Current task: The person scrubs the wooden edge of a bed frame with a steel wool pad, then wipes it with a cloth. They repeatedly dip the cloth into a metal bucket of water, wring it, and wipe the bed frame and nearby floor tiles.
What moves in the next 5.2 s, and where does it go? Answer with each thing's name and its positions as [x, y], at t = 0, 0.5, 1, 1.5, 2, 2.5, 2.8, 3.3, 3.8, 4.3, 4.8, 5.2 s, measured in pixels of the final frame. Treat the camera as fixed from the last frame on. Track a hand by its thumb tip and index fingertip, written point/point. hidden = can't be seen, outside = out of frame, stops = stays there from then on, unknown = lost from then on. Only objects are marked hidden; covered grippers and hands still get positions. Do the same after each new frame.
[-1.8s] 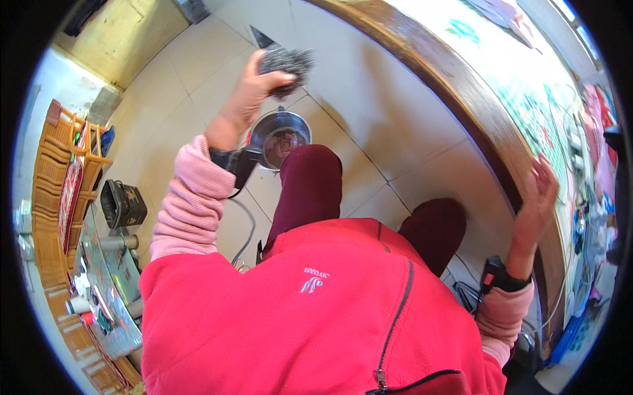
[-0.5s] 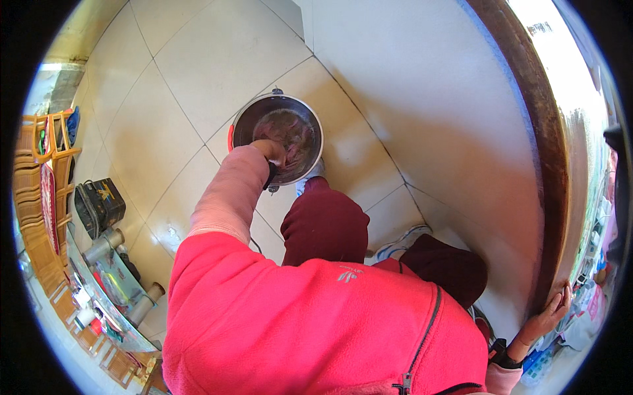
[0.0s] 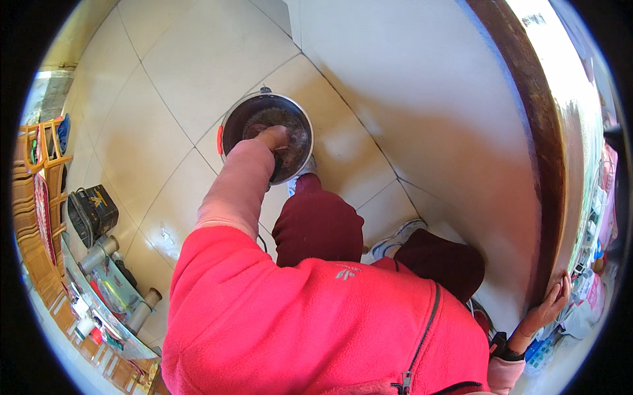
purple-pink cloth: [281, 144] [234, 160] [243, 143] [276, 119] [255, 126] [257, 124] [258, 122] [269, 131] [279, 121] [286, 106] [305, 109] [298, 101]
metal bucket with red handle grip: [267, 137] [267, 137] [267, 137] [267, 137] [267, 137] [267, 137] [267, 137] [275, 140] [299, 125] [297, 116] stops
left hand: [284, 148]/[284, 140] [247, 121]/[249, 121] [255, 132]/[259, 118] [302, 151]/[300, 127] [269, 142]/[265, 112] [285, 159]/[268, 104] [282, 148]/[273, 124] [245, 154]/[237, 148] [265, 147]/[265, 143] [306, 132]/[296, 84] [311, 110]/[310, 94] [325, 117]/[319, 104]
right hand: [560, 288]/[567, 276] [513, 234]/[528, 213] [278, 133]/[281, 123] [292, 110]/[293, 114] [281, 113]/[274, 116] [269, 118]/[273, 110] [267, 113]/[269, 109] [287, 116]/[287, 117] [300, 103]/[298, 103] [304, 84]/[304, 84] [318, 78]/[316, 84] [313, 72]/[318, 61]

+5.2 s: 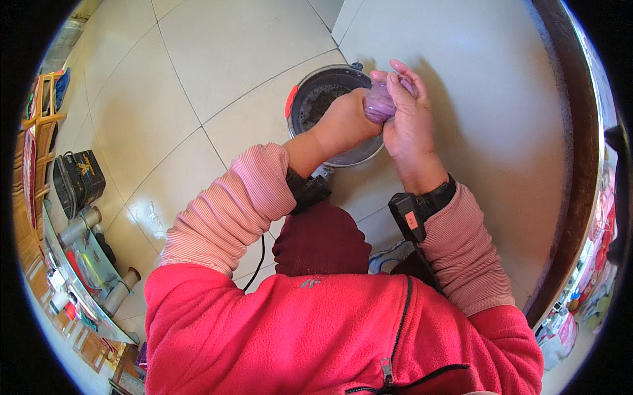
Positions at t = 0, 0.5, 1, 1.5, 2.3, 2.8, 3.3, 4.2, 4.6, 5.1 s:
purple-pink cloth: [381, 103] [377, 115] [362, 105] [370, 115] [371, 90] [521, 159] [588, 262] [533, 315] [529, 320] [579, 249]
left hand: [382, 123]/[375, 107] [379, 144]/[378, 134] [358, 127]/[386, 116] [367, 123]/[359, 104] [365, 109]/[365, 89] [527, 148]/[509, 73] unknown
right hand: [390, 74]/[393, 63] [378, 76]/[375, 74] [388, 84]/[375, 89] [380, 87]/[383, 88] [385, 92]/[388, 65] [526, 200]/[539, 138] [578, 309]/[591, 282] [539, 313]/[548, 307] [527, 326]/[535, 322] [563, 257]/[584, 244]

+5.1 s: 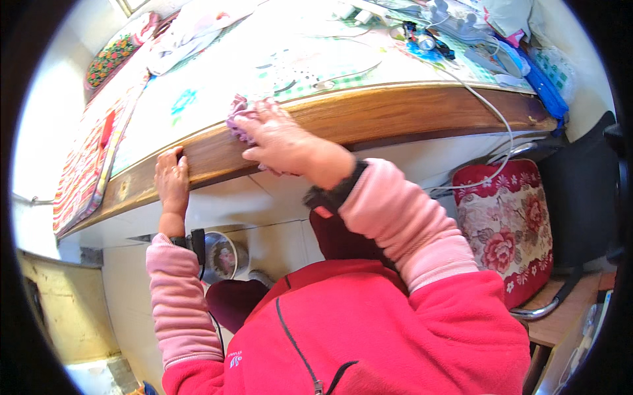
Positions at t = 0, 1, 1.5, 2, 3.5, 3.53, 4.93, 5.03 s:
purple-pink cloth: [245, 122] [155, 177] [210, 157] [305, 116] [285, 196] [287, 195] [178, 176] [182, 174]
left hand: [181, 160]/[179, 151] [154, 163]/[148, 157] [222, 146]/[218, 131] [316, 140]/[324, 125] [254, 191]/[245, 166] [260, 192]/[250, 166] [174, 170]/[172, 156] [181, 170]/[178, 157]
right hand: [251, 147]/[242, 115] [407, 100]/[411, 78] [402, 100]/[408, 80] [406, 100]/[410, 82] [295, 138]/[292, 149] [299, 137]/[297, 147] [428, 94]/[431, 82] [428, 93]/[431, 83]

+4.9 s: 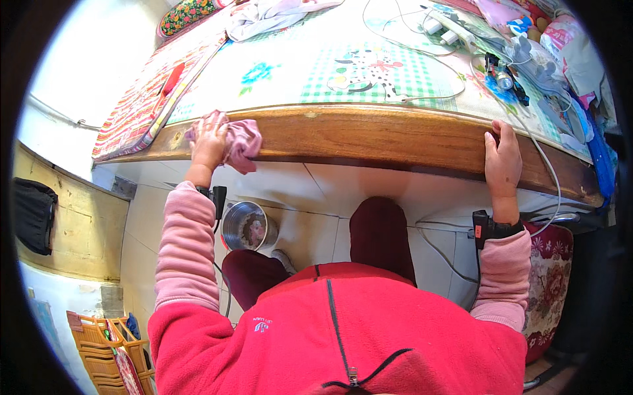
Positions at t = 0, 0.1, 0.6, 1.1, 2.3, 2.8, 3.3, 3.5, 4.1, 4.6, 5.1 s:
purple-pink cloth: [233, 141] [238, 141] [306, 141] [195, 148] [437, 210] [503, 192] [502, 199] [504, 199] [508, 199] [508, 201] [501, 196]
left hand: [231, 135]/[232, 122] [238, 137]/[238, 125] [297, 128]/[302, 110] [192, 142]/[189, 132] [399, 245]/[435, 193] [281, 223]/[290, 200] [211, 229]/[212, 214] [199, 242]/[199, 230] [177, 275]/[175, 264] [173, 291]/[171, 283] [188, 269]/[186, 259]
right hand: [491, 134]/[497, 122] [491, 133]/[497, 123] [502, 134]/[503, 123] [501, 132]/[503, 125] [468, 204]/[455, 183] [490, 193]/[505, 190] [506, 197]/[515, 196] [509, 197]/[514, 199] [505, 204]/[509, 202] [511, 203]/[518, 204] [495, 190]/[508, 195]

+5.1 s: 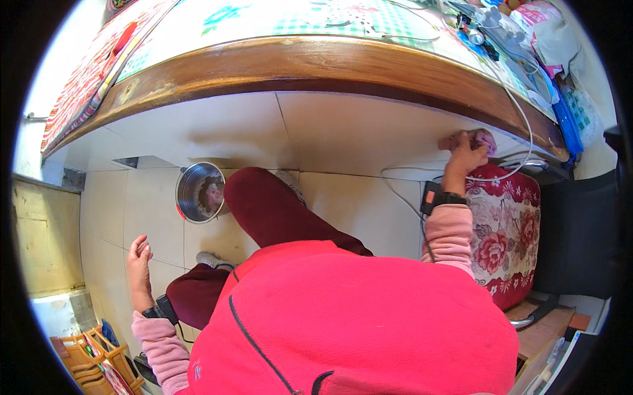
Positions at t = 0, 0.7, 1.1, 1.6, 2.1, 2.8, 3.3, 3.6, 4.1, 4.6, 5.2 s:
purple-pink cloth: [471, 141] [371, 123] [440, 152] [445, 154] [443, 150] [423, 170] [413, 137] [413, 138] [411, 134] [401, 258] [371, 248]
left hand: [147, 249]/[144, 238] [160, 289]/[157, 282] [175, 281]/[174, 276] [158, 253]/[158, 250] [119, 217]/[109, 198] [133, 116]/[144, 74] [142, 78]/[146, 69] [136, 84]/[146, 74] [139, 79]/[148, 70] [169, 66]/[180, 56] [149, 64]/[156, 55]
right hand: [465, 135]/[477, 140] [370, 129]/[374, 121] [441, 149]/[448, 146] [447, 144]/[452, 142] [442, 144]/[452, 145] [432, 164]/[440, 160] [418, 135]/[429, 129] [417, 129]/[430, 126] [417, 124]/[430, 121] [411, 251]/[416, 248] [368, 252]/[385, 248]

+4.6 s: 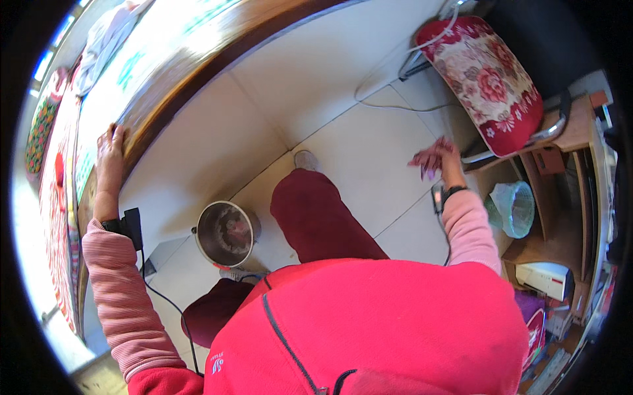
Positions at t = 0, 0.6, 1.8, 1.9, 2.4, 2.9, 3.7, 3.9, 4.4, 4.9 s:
purple-pink cloth: [431, 158] [398, 173] [404, 154] [384, 140] [306, 172] [378, 173] [323, 148] [283, 189] [307, 147] outside
left hand: [114, 144]/[118, 128] [95, 152]/[97, 143] [79, 168]/[82, 161] [79, 169]/[80, 163] [79, 170]/[81, 161] [83, 162]/[85, 153] [94, 153]/[96, 142] [96, 149]/[98, 140] [115, 135]/[112, 130] [222, 253]/[223, 248]
right hand: [435, 146]/[437, 141] [398, 179]/[409, 165] [393, 154]/[400, 150] [373, 146]/[379, 139] [308, 176]/[302, 169] [374, 184]/[377, 174] [326, 163]/[327, 155] [292, 194]/[286, 184] [315, 144]/[304, 142] outside

